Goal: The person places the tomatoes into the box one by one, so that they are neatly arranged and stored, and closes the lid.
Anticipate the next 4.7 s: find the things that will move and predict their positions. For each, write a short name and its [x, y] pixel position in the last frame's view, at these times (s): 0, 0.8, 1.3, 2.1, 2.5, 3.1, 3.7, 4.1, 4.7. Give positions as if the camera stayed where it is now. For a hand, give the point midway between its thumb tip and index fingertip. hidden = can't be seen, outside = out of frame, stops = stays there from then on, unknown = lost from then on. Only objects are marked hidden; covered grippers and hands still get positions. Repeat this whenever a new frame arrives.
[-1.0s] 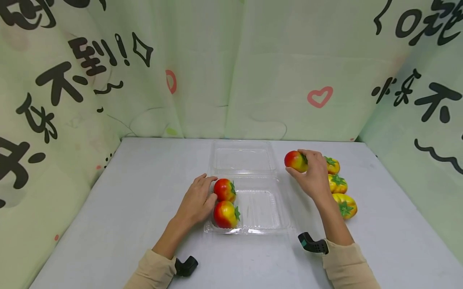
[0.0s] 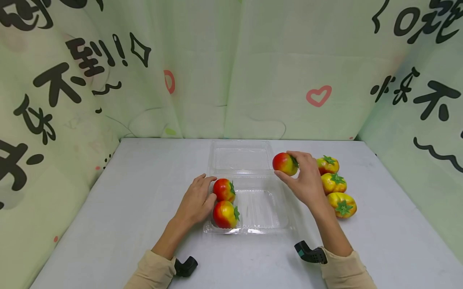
red and yellow tomato: [285, 165] [275, 167] [267, 170] [254, 180] [249, 186] [246, 189] stops
right hand: [288, 162] [278, 165] [270, 168] [257, 178] [253, 184] [251, 187] [252, 186] [255, 186] [266, 186]

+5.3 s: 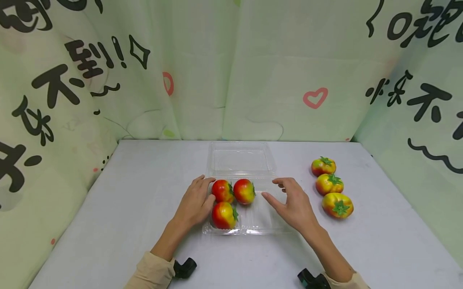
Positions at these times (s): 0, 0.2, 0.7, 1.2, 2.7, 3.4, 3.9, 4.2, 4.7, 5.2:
right hand: [274, 188] [277, 189] [283, 189] [292, 192] [315, 190] [326, 190] [331, 193] [334, 197] [342, 201] [342, 200]

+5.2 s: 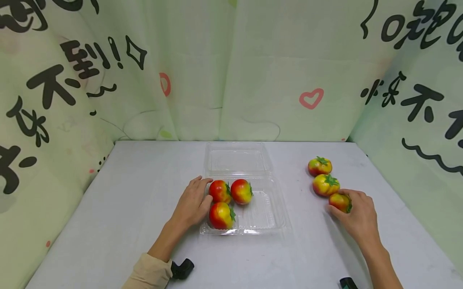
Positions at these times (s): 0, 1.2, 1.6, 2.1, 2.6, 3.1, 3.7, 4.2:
red and yellow tomato: [341, 204] [321, 190] [316, 189] [306, 185] [295, 183] [285, 183] [272, 187] [263, 192]
right hand: [338, 199] [319, 187] [313, 185] [305, 183] [294, 182] [284, 182] [271, 186] [262, 191]

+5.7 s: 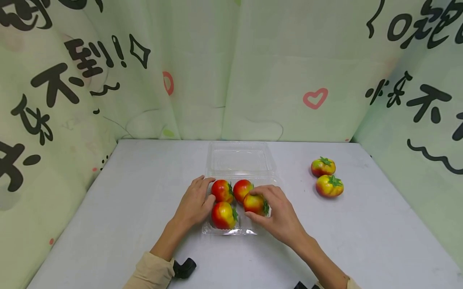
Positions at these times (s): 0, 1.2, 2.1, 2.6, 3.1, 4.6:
red and yellow tomato: [255, 206] [247, 214] stops
right hand: [254, 203] [247, 211] [254, 205] [262, 199] [271, 195] [295, 183]

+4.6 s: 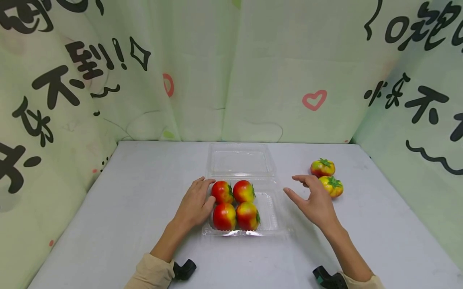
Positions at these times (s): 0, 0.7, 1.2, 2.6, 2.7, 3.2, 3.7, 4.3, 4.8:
red and yellow tomato: [330, 187] [330, 187] [330, 187] [329, 185] [330, 185] [331, 186] [327, 184] [320, 181] [311, 180]
right hand: [294, 184] [309, 179] [315, 179] [327, 181] [328, 182] [330, 183] [328, 182] [321, 178] [312, 177]

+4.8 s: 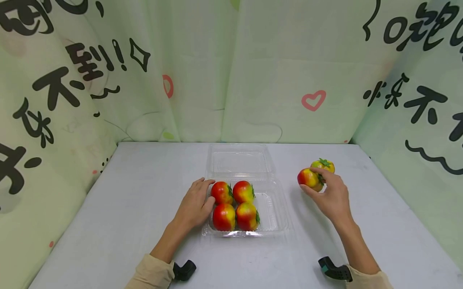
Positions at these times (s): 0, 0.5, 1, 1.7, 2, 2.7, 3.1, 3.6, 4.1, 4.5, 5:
red and yellow tomato: [310, 180] [300, 180] [292, 179] [277, 184] [270, 187] [266, 190] stops
right hand: [312, 177] [302, 178] [293, 178] [279, 182] [273, 185] [270, 188] [270, 188] [278, 185] [285, 183] [290, 181] [298, 177]

